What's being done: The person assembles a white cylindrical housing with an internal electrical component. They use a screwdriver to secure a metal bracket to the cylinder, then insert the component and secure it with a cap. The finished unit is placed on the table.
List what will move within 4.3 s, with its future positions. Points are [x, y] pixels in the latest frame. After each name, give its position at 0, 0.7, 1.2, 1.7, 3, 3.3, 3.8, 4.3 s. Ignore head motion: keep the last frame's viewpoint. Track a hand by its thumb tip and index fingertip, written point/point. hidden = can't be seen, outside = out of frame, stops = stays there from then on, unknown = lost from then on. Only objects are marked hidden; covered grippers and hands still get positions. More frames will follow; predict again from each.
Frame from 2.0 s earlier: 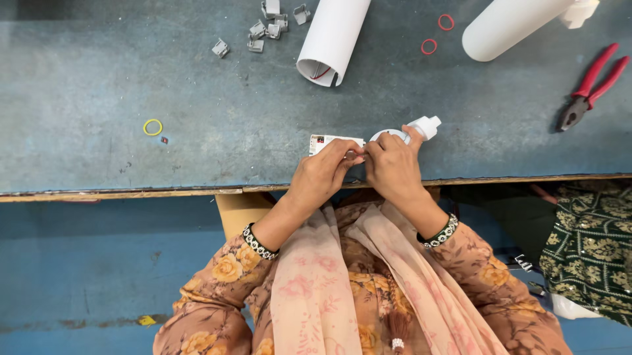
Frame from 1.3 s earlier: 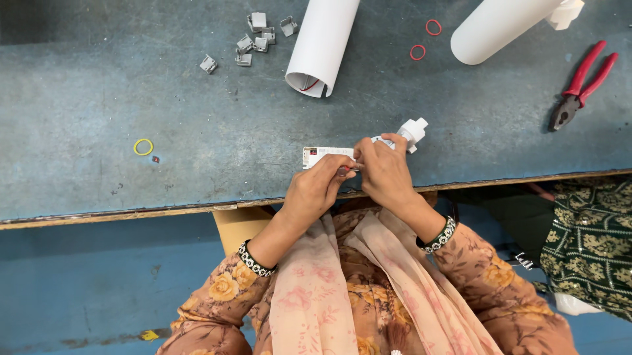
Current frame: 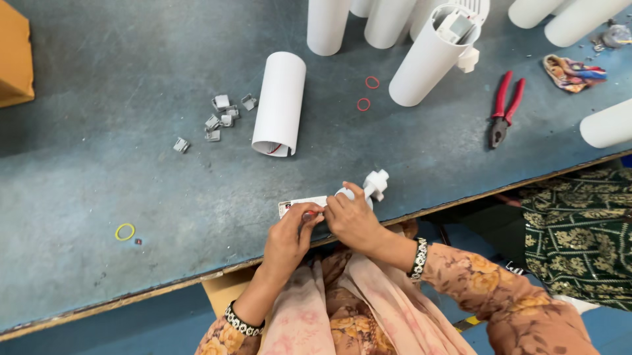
small red-handled screwdriver: [309, 216] [307, 209] [311, 209] [315, 207] [317, 207] [316, 208] [247, 174] [246, 199]
white vented round cap with mounting arm: [358, 192] [379, 196] [378, 196] [378, 196] [377, 191] [374, 192] [366, 199] [365, 198]
left hand: [315, 215]/[315, 207] [316, 209]/[311, 200] [320, 211]/[316, 200] [324, 210]/[318, 201] [323, 211]/[319, 199] [319, 208]/[317, 197] [260, 178]/[248, 168] [322, 233]/[312, 197]
right hand: [331, 213]/[331, 209] [335, 210]/[337, 207] [334, 207]/[334, 205] [334, 207]/[335, 205] [335, 205]/[329, 194] [327, 208]/[325, 190] [396, 209]/[404, 199] [332, 218]/[334, 207]

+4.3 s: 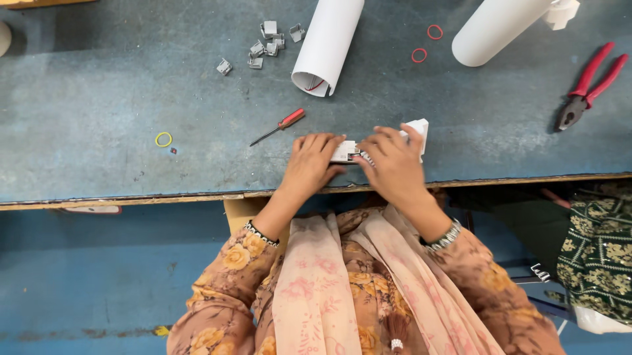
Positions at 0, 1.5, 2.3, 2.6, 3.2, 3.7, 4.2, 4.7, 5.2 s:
white vented round cap with mounting arm: [397, 146] [386, 138] [386, 138] [386, 138] [377, 140] [375, 119] stops
small grey plastic terminal cover: [256, 62] [256, 66] [337, 184] [328, 165] [333, 137] [343, 133] hidden hidden hidden
left hand: [346, 174]/[343, 135] [254, 74]/[249, 67] [333, 193]/[332, 180] [325, 170]/[325, 157] [330, 148]/[328, 130] [347, 145]/[339, 128] stops
right hand: [359, 158]/[363, 148] [397, 179]/[420, 158] [339, 198]/[345, 189] [358, 174]/[363, 166] [362, 132]/[359, 129] [368, 136]/[358, 129] [367, 134]/[359, 125] [369, 134]/[363, 124] [368, 133]/[365, 128]

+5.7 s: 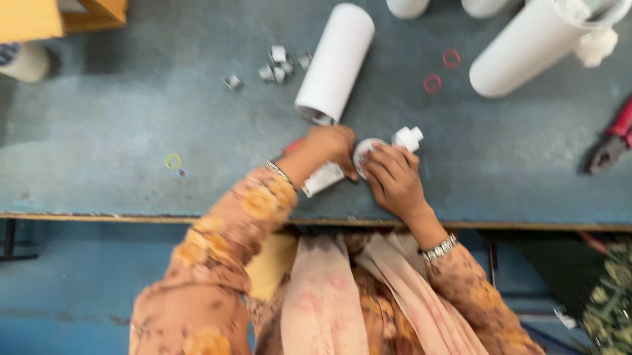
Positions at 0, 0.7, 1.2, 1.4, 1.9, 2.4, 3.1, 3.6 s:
white rectangular LED driver: [324, 177] [325, 185] [353, 166] [355, 165] [350, 170] [349, 171] [355, 160] [354, 164]
white vented round cap with mounting arm: [381, 152] [378, 155] [398, 139] [402, 141] [397, 146] [397, 150] [396, 139] [397, 144]
left hand: [353, 181]/[343, 159] [357, 182]/[347, 159] [361, 181]/[359, 150] [361, 177]/[361, 155] [366, 180]/[356, 162] [363, 180]/[353, 160] [361, 173]/[354, 160] [360, 175]/[355, 161]
right hand: [367, 169]/[365, 163] [372, 172]/[365, 166] [378, 165]/[384, 158] [369, 176]/[377, 155] [370, 179]/[373, 163] [370, 174]/[372, 158] [355, 173]/[366, 153] [357, 175]/[366, 155]

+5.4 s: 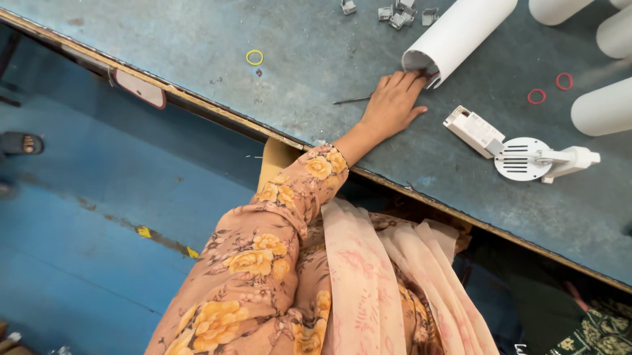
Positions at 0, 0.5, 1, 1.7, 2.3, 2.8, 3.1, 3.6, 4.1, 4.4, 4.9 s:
white cylindrical housing: [461, 33] [467, 28] [464, 32] [469, 36] [455, 65] [456, 51] [458, 44] [465, 51] [465, 67] [467, 65] [475, 77]
left hand: [424, 110]/[427, 76] [433, 75]/[428, 51] [419, 87]/[427, 72] [433, 82]/[439, 80] [400, 80]/[404, 76] [395, 67]/[388, 67] [401, 62]/[392, 62] [435, 69]/[424, 66] [452, 79]/[449, 73] [456, 97]/[459, 83] [477, 110]/[476, 101]

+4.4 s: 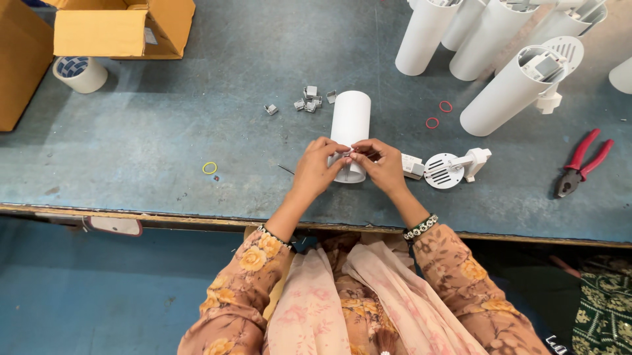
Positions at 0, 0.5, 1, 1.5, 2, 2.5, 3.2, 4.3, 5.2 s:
small red-handled screwdriver: [290, 172] [290, 172] [290, 172] [290, 172] [290, 172] [290, 172] [290, 172] [311, 180] [454, 154]
white cylindrical housing: [350, 136] [359, 141] [359, 138] [355, 136] [355, 135] [357, 136] [360, 140] [269, 154] [286, 145]
left hand: [347, 161]/[345, 150] [366, 165]/[363, 159] [377, 164]/[375, 157] [370, 161]/[363, 158] [368, 163]/[364, 159] [367, 164]/[366, 159] [367, 162]/[364, 159] [283, 165]/[282, 162] [324, 146]/[322, 147]
right hand: [354, 155]/[355, 147] [371, 162]/[373, 153] [384, 160]/[382, 156] [384, 161]/[381, 160] [376, 164]/[373, 161] [377, 162]/[375, 162] [382, 174]/[385, 165] [325, 191]/[329, 178] [468, 139]/[456, 143]

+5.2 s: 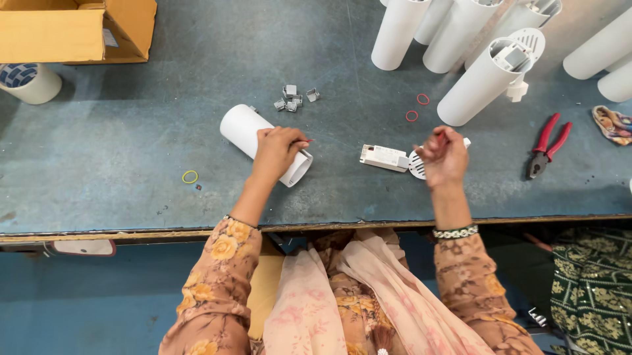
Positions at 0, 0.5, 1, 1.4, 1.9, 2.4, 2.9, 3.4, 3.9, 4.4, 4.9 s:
small red-handled screwdriver: [434, 144] hidden hidden hidden hidden [370, 168] [367, 166] [367, 168] hidden hidden hidden
white rectangular LED driver: [384, 158] [374, 168] [362, 175] [365, 176] [363, 178] [365, 176] [366, 174] [361, 180] [361, 181] [353, 183] [350, 182]
white vented round cap with mounting arm: [422, 164] [431, 163] [409, 167] stops
white cylindrical housing: [266, 145] [297, 161] [296, 160] [299, 159] [295, 160] [299, 158] [299, 155] [297, 159] stops
left hand: [306, 144]/[304, 145] [342, 168]/[339, 165] [338, 173]/[335, 168] [340, 173]/[337, 168] [338, 171]/[335, 168] [341, 169]/[338, 166] [342, 166]/[339, 164] [343, 171]/[338, 170] [335, 176]/[334, 175] [336, 177]/[334, 172] [336, 182]/[333, 170]
right hand: [445, 128]/[434, 133] [373, 178]/[376, 158] [351, 174]/[352, 162] [348, 174]/[351, 169] [348, 174]/[350, 169] [355, 168]/[353, 164] [359, 163]/[353, 162] [358, 167]/[354, 165] [359, 193]/[363, 170] [346, 177]/[346, 172] [344, 172]/[346, 168]

